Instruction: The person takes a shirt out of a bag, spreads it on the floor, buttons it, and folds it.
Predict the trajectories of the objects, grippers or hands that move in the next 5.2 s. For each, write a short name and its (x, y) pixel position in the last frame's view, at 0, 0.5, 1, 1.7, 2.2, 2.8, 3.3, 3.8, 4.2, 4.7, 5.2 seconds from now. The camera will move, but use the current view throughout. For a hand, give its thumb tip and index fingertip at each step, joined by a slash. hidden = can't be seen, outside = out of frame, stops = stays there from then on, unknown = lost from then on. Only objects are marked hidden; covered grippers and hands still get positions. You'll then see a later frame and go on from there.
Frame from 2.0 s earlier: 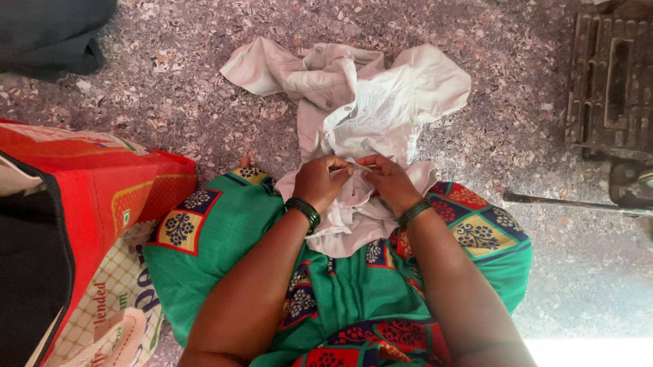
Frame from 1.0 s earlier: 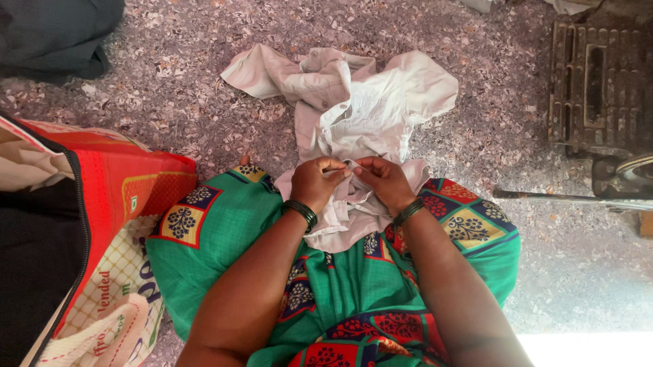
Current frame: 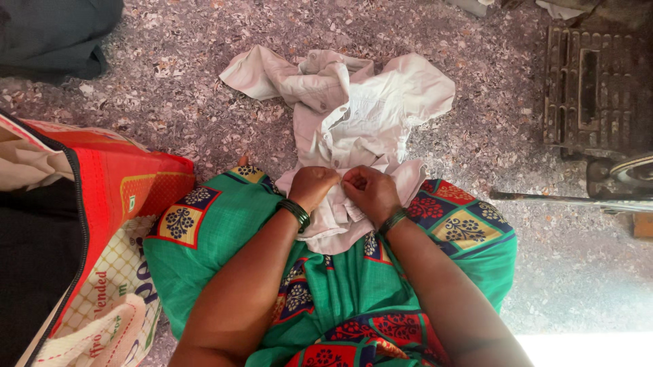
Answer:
left hand: (337, 179)/(335, 183) (336, 174)/(334, 173) (339, 173)/(337, 168) (336, 173)/(334, 167) (355, 200)/(350, 191) (333, 156)/(313, 146) (342, 169)/(340, 159) (338, 153)/(333, 151) (341, 154)/(340, 155) (343, 155)/(341, 160) (342, 158)/(339, 161)
right hand: (345, 186)/(348, 181) (342, 184)/(345, 178) (349, 178)/(347, 176) (345, 179)/(346, 180) (354, 160)/(363, 152) (339, 194)/(330, 175) (347, 160)/(348, 161) (361, 161)/(357, 146) (350, 160)/(351, 152) (348, 163)/(349, 151) (358, 158)/(350, 153)

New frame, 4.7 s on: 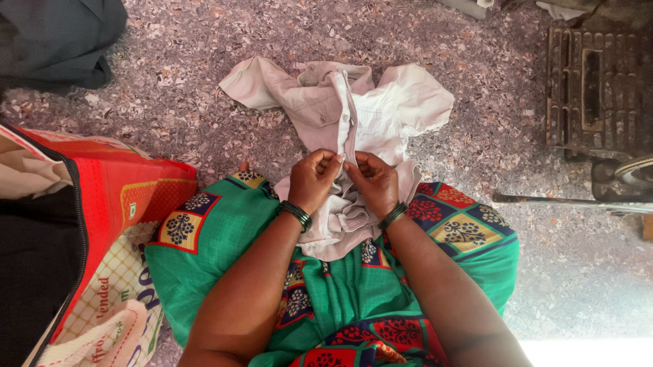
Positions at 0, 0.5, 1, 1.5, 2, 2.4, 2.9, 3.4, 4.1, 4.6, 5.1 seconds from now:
left hand: (341, 159)/(340, 164) (341, 162)/(338, 165) (340, 167)/(338, 169) (337, 168)/(334, 179) (334, 168)/(335, 178) (334, 167)/(333, 176) (351, 186)/(347, 183) (337, 161)/(328, 160) (339, 163)/(338, 157) (335, 164)/(334, 160) (338, 167)/(336, 167)
right hand: (347, 166)/(348, 155) (358, 161)/(349, 157) (350, 168)/(346, 163) (343, 173)/(345, 166) (340, 172)/(343, 166) (341, 174)/(344, 166) (348, 162)/(360, 149) (343, 168)/(338, 167) (347, 167)/(351, 157) (353, 163)/(346, 161) (340, 175)/(343, 167)

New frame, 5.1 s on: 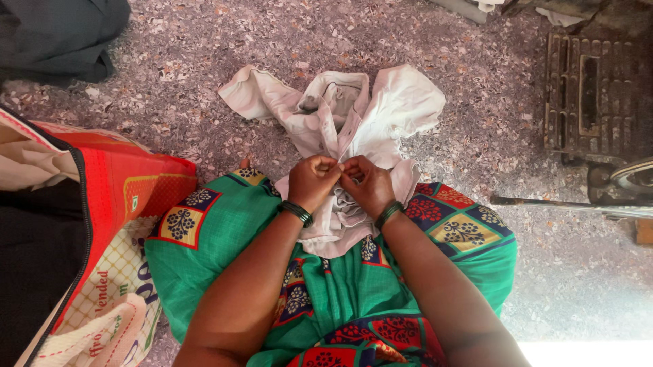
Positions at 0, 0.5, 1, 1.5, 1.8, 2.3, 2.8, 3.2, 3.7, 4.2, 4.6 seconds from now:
left hand: (339, 167)/(336, 167) (336, 164)/(334, 160) (351, 192)/(350, 185) (333, 156)/(324, 150) (336, 162)/(329, 155) (341, 161)/(338, 157) (340, 161)/(336, 161) (334, 160)/(331, 159) (334, 165)/(335, 166) (333, 166)/(335, 168) (345, 171)/(342, 169)
right hand: (340, 175)/(343, 167) (348, 169)/(345, 168) (350, 164)/(359, 163) (340, 178)/(341, 162) (357, 158)/(355, 155) (348, 166)/(348, 155) (346, 168)/(346, 156) (344, 170)/(342, 159) (340, 173)/(342, 165) (342, 173)/(343, 169) (359, 155)/(352, 166)

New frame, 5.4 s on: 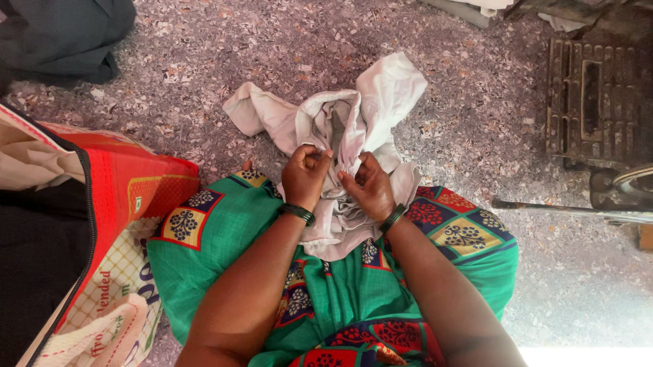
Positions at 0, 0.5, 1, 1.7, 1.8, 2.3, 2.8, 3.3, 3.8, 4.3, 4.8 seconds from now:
left hand: (330, 152)/(321, 155) (334, 157)/(319, 149) (345, 164)/(342, 154) (342, 168)/(341, 161) (343, 167)/(342, 161) (342, 167)/(341, 162) (339, 170)/(342, 165) (340, 169)/(341, 167) (339, 172)/(338, 169) stops
right hand: (340, 176)/(352, 162) (361, 157)/(372, 155) (355, 165)/(356, 154) (352, 165)/(355, 157) (353, 165)/(356, 156) (351, 171)/(352, 161) (354, 164)/(348, 170) (351, 168)/(351, 170) (349, 170)/(348, 169) (351, 169)/(347, 168) (339, 177)/(342, 171)

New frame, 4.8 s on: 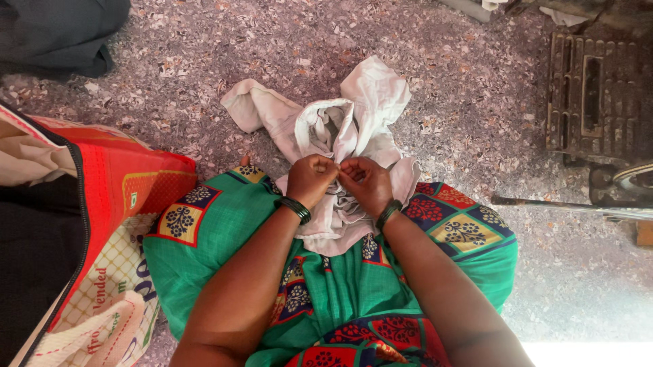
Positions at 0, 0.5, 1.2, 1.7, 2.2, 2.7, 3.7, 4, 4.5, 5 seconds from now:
pale grey button-up shirt: (343, 152) (341, 152) (343, 152) (342, 153) (344, 155) (343, 154) (347, 153) (341, 160) (330, 162) (334, 168)
left hand: (335, 166)/(333, 168) (335, 164)/(332, 163) (334, 162)/(322, 160) (338, 161)/(326, 161) (339, 163)/(327, 160) (338, 165)/(327, 153) (339, 166)/(334, 153) (321, 159)/(323, 150) (279, 134)/(274, 110) (283, 144)/(275, 124)
right hand: (339, 174)/(341, 168) (340, 175)/(342, 167) (339, 176)/(343, 169) (345, 169)/(344, 168) (350, 167)/(343, 169) (349, 166)/(352, 161) (365, 152)/(374, 141) (354, 161)/(366, 140) (371, 136)/(369, 102) (390, 160)/(379, 136)

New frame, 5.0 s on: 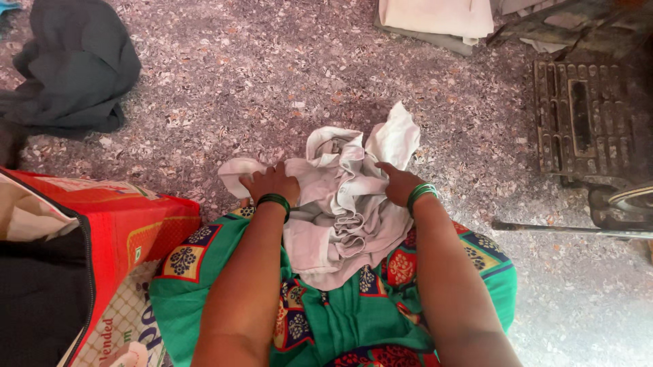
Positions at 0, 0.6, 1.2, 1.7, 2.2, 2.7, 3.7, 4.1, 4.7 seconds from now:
pale grey button-up shirt: (339, 199) (336, 201) (348, 190) (351, 190) (416, 114) (371, 186) (365, 60) (337, 103) (334, 102)
left hand: (288, 179)/(280, 161) (294, 179)/(291, 171) (249, 145)/(241, 137) (272, 153)/(264, 136) (250, 110)/(214, 61) (243, 162)/(259, 163) (262, 110)/(270, 89) (260, 195)/(276, 187) (214, 158)/(186, 178)
right hand: (393, 187)/(381, 164) (367, 176)/(364, 141) (452, 133)/(464, 130) (442, 141)/(446, 132) (568, 102)/(568, 83) (524, 185)/(509, 181) (492, 83)/(489, 64) (427, 183)/(412, 178) (450, 168)/(450, 163)

